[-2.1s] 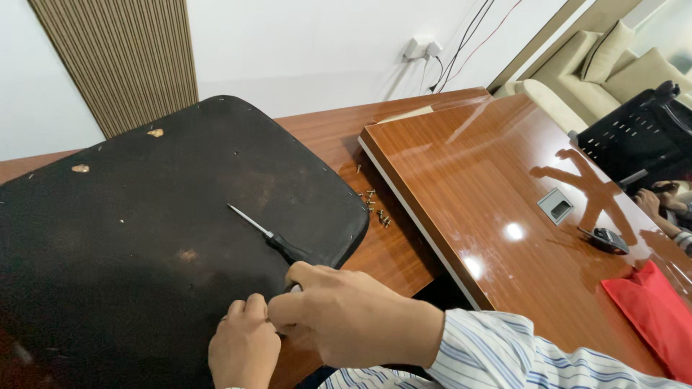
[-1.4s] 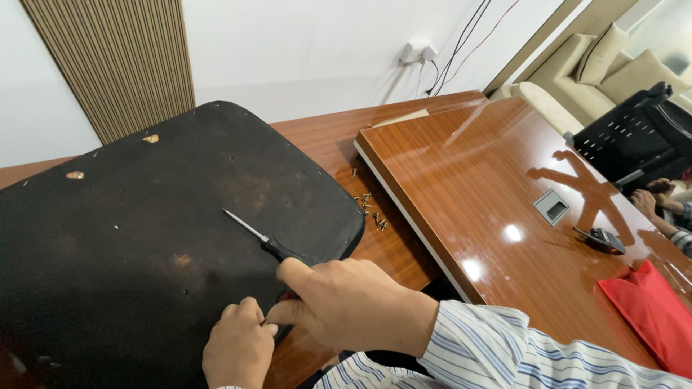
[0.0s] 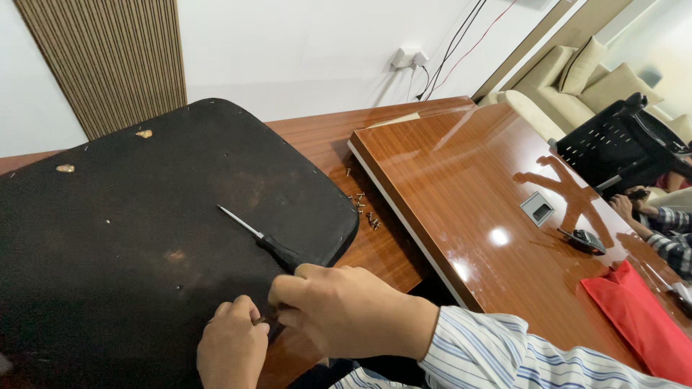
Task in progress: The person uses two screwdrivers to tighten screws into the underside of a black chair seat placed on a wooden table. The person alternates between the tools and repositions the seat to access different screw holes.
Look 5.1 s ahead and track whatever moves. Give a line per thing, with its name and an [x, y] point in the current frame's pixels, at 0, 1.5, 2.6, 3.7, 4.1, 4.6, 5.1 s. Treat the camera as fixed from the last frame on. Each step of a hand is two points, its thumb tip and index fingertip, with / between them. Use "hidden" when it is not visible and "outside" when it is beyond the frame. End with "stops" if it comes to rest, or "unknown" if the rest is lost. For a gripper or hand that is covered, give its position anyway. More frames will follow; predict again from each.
red and black handled screwdriver: [276, 311] [272, 315] [270, 315] [275, 291] [270, 296] [275, 292] [279, 296]
left hand: [264, 328]/[254, 325] [270, 322]/[258, 327] [267, 319]/[262, 318] [281, 299]/[276, 304] [277, 298]/[278, 271] [290, 300]/[284, 293] [296, 301]/[285, 296]
right hand: [291, 329]/[284, 308] [285, 325]/[268, 309] [299, 330]/[277, 329] [266, 312]/[268, 278] [266, 319]/[260, 288] [269, 307]/[279, 283] [281, 303]/[285, 285]

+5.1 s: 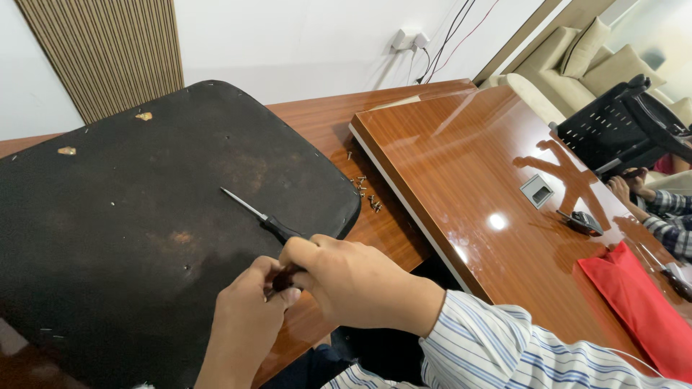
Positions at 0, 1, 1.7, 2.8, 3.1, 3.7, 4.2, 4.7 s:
red and black handled screwdriver: [283, 280] [275, 286] [284, 265] [286, 263] [278, 279] [275, 280] [273, 280] [272, 268]
left hand: [299, 285]/[288, 280] [291, 289]/[286, 284] [298, 279]/[289, 286] [286, 286]/[285, 291] [289, 284]/[288, 284] [295, 278]/[288, 277] [289, 282]/[288, 284] [289, 276]/[275, 272]
right hand: [287, 287]/[291, 269] [293, 297]/[273, 280] [280, 278]/[295, 250] [289, 283]/[301, 261] [297, 293]/[274, 276] [283, 294]/[269, 276] [281, 289]/[268, 280] [269, 272]/[271, 261]

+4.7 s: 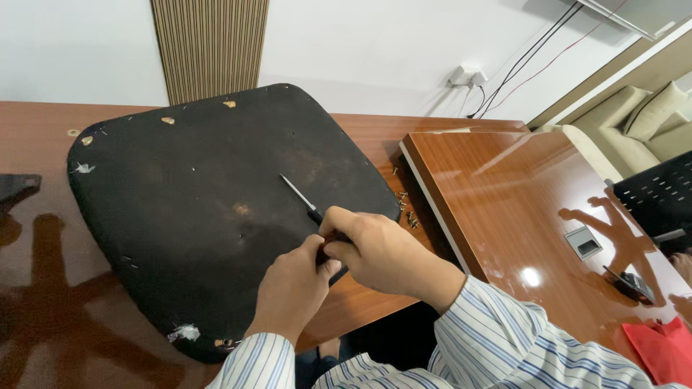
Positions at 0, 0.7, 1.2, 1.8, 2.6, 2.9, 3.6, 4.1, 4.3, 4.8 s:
red and black handled screwdriver: [325, 250] [324, 246] [325, 241] [328, 246] [325, 241] [328, 244] [340, 239] [335, 242] [334, 250] [327, 243]
left hand: [338, 262]/[325, 257] [327, 260]/[319, 239] [330, 257]/[322, 246] [336, 253]/[329, 257] [324, 256]/[317, 253] [324, 258]/[316, 255] [286, 288]/[288, 269] [320, 265]/[315, 263] [319, 265]/[316, 266] [316, 269]/[310, 278]
right hand: [327, 250]/[329, 241] [331, 243]/[333, 242] [334, 249]/[332, 238] [321, 260]/[316, 248] [330, 235]/[328, 220] [334, 260]/[313, 243] [355, 227]/[345, 230] [332, 256]/[328, 245] [332, 241]/[342, 229] [339, 261]/[335, 236]

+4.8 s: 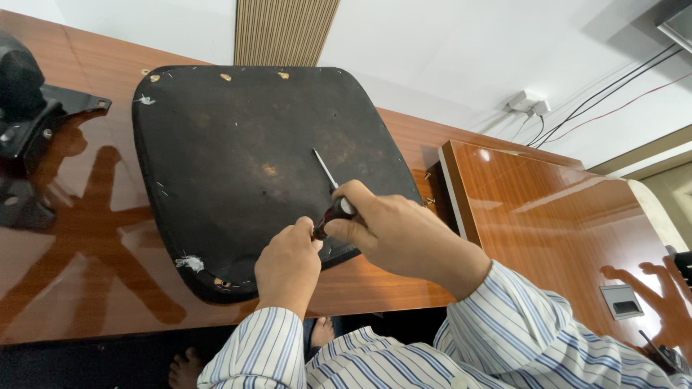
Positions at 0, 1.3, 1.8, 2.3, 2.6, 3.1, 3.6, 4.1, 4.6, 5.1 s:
red and black handled screwdriver: [334, 215] [334, 220] [347, 209] [338, 214] [342, 212] [342, 209] [339, 209] [333, 207] stops
left hand: [317, 239]/[309, 246] [287, 253]/[289, 229] [310, 244]/[308, 217] [334, 237]/[326, 217] [336, 231]/[330, 217] [329, 230]/[330, 209] [333, 231]/[326, 216] [335, 230]/[322, 217] [333, 234]/[328, 222] [337, 227]/[323, 219]
right hand: [341, 229]/[344, 208] [347, 221]/[333, 211] [366, 214]/[358, 196] [353, 222]/[338, 195] [359, 214]/[337, 192] [359, 204]/[347, 182] [355, 208]/[347, 182] [346, 208]/[331, 184] [335, 204]/[335, 196] [342, 204]/[346, 198]

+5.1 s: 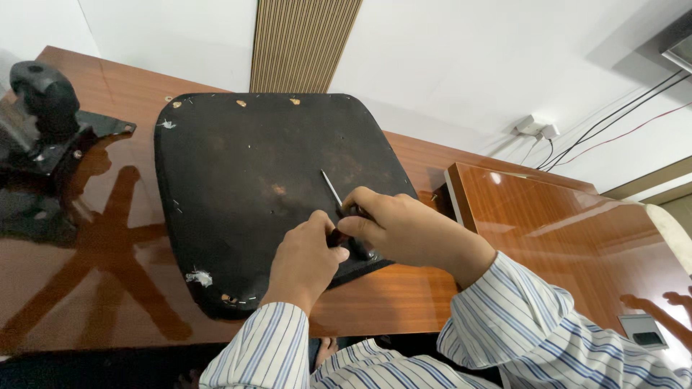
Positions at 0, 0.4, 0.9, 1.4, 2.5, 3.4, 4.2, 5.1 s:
left hand: [345, 248]/[332, 240] [346, 243]/[331, 238] [346, 241]/[332, 231] [340, 234]/[341, 232] [340, 235]/[335, 228] [343, 244]/[343, 232] [345, 235]/[342, 235] [310, 285]/[297, 285]
right hand: [351, 224]/[355, 219] [338, 224]/[349, 217] [339, 236]/[341, 220] [329, 245]/[327, 233] [341, 218]/[345, 212] [345, 229]/[345, 224] [343, 236]/[337, 237] [338, 232]/[337, 216]

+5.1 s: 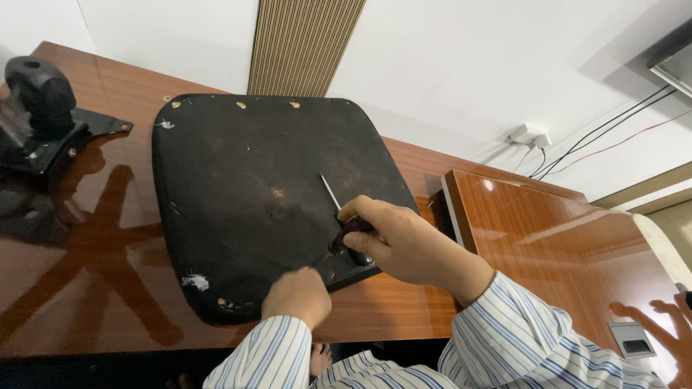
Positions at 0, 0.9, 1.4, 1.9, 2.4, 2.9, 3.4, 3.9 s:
red and black handled screwdriver: [346, 236] [335, 230] [330, 236] [333, 233] [331, 243] [332, 224] [330, 224] [326, 219]
left hand: [309, 291]/[296, 291] [182, 351]/[171, 357] [178, 356]/[170, 348] [199, 358]/[185, 356] [322, 287]/[312, 265] [327, 256]/[326, 247] [323, 249]/[318, 253] [319, 246]/[316, 253]
right hand: [343, 237]/[341, 221] [339, 230]/[339, 207] [332, 241]/[331, 215] [333, 245]/[330, 215] [342, 244]/[333, 251] [341, 222]/[331, 210] [330, 215]/[333, 201] [323, 229]/[312, 206]

